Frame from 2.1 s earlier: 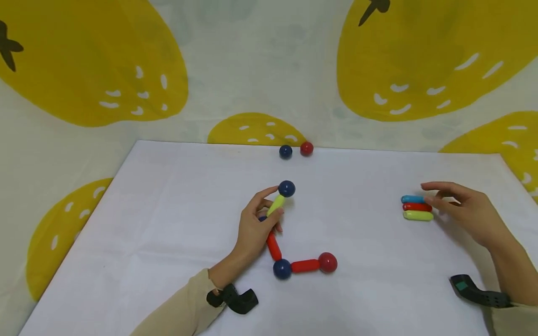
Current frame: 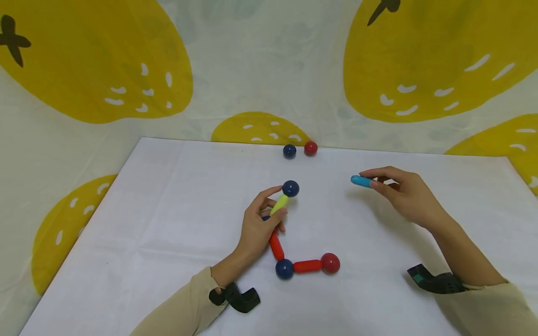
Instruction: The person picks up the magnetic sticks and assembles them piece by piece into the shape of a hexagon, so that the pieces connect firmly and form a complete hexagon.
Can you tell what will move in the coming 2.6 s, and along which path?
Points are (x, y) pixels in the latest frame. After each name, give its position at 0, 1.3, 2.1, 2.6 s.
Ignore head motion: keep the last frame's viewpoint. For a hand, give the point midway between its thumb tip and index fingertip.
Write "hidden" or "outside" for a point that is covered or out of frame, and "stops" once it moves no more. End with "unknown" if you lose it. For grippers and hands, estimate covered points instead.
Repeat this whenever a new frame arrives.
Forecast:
magnetic stick-and-ball assembly: (277, 247) (276, 248) (274, 266) (275, 267)
light blue magnetic stick: (363, 181) (309, 188) (285, 196) (286, 197)
right hand: (372, 180) (316, 188) (294, 191) (312, 155)

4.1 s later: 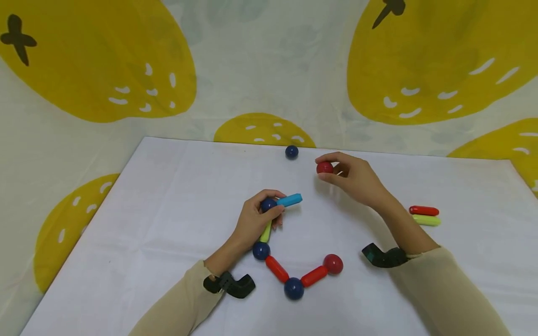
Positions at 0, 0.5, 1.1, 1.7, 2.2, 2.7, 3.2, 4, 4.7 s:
red magnetic ball: (324, 169) (316, 189) (311, 195) stops
red magnetic stick: (424, 211) (424, 211) (424, 211) (424, 211) (424, 211) (424, 211) (425, 209) (427, 197) (344, 209)
right hand: (324, 170) (316, 190) (311, 199) (310, 201) (331, 201) (409, 196) (439, 205) (438, 197) (353, 208)

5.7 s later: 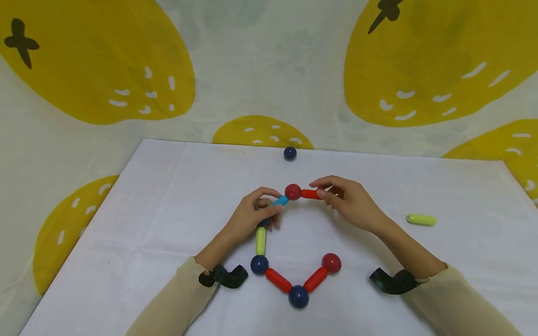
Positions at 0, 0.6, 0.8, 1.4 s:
magnetic stick-and-ball assembly: (278, 280) (279, 294) stops
light blue magnetic stick: (279, 203) (257, 221) stops
red magnetic ball: (293, 192) (267, 198) stops
red magnetic stick: (311, 194) (285, 196) stops
right hand: (319, 192) (293, 191) (294, 190) (294, 195)

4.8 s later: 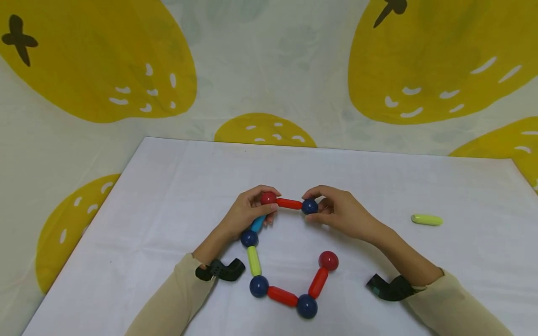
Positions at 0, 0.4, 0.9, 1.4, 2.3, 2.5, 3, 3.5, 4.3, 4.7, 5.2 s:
yellow-green magnetic stick: (427, 219) (427, 219) (427, 219) (427, 219) hidden hidden (428, 220) (426, 222) (360, 221) (332, 223) (320, 225)
right hand: (311, 211) (310, 212) (309, 213) (307, 211) (392, 205) (414, 210) (438, 221) (436, 224) (368, 226) (340, 228) (328, 229)

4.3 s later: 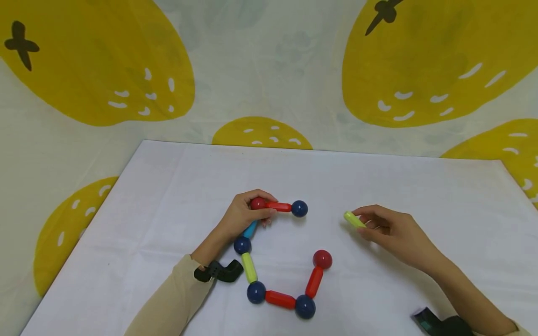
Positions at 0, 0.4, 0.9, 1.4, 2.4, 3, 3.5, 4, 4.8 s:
magnetic stick-and-ball assembly: (281, 300) (280, 299) (280, 300) (280, 301) (280, 302) (287, 298) (305, 278) (318, 274) (315, 273)
light blue magnetic stick: (250, 228) (251, 228) (251, 228) (251, 229) (250, 231) (254, 228) (274, 210) (284, 211) (281, 214)
red magnetic ball: (258, 203) (258, 203) (258, 205) (259, 206) (260, 206) (264, 206) (281, 196) (291, 197) (292, 199)
red magnetic stick: (279, 206) (279, 206) (279, 208) (280, 209) (280, 211) (283, 211) (301, 198) (311, 197) (312, 200)
dark blue magnetic ball: (299, 209) (300, 209) (299, 210) (299, 212) (299, 216) (304, 215) (320, 200) (329, 198) (331, 201)
yellow-green magnetic stick: (355, 220) (327, 223) (316, 224) (314, 226) (310, 234) (313, 232) (329, 216) (340, 213) (342, 216)
left hand: (281, 207) (281, 207) (281, 208) (281, 209) (282, 211) (284, 210) (286, 200) (296, 205) (289, 225)
right hand: (362, 225) (335, 228) (324, 229) (323, 230) (316, 236) (320, 233) (336, 218) (346, 214) (344, 229)

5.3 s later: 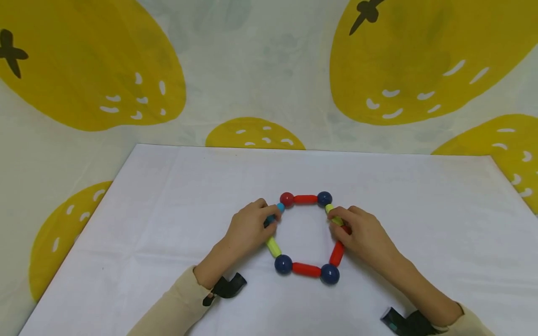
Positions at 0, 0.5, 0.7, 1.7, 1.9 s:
left hand: (282, 223) (284, 218) (286, 219) (313, 193) (314, 194)

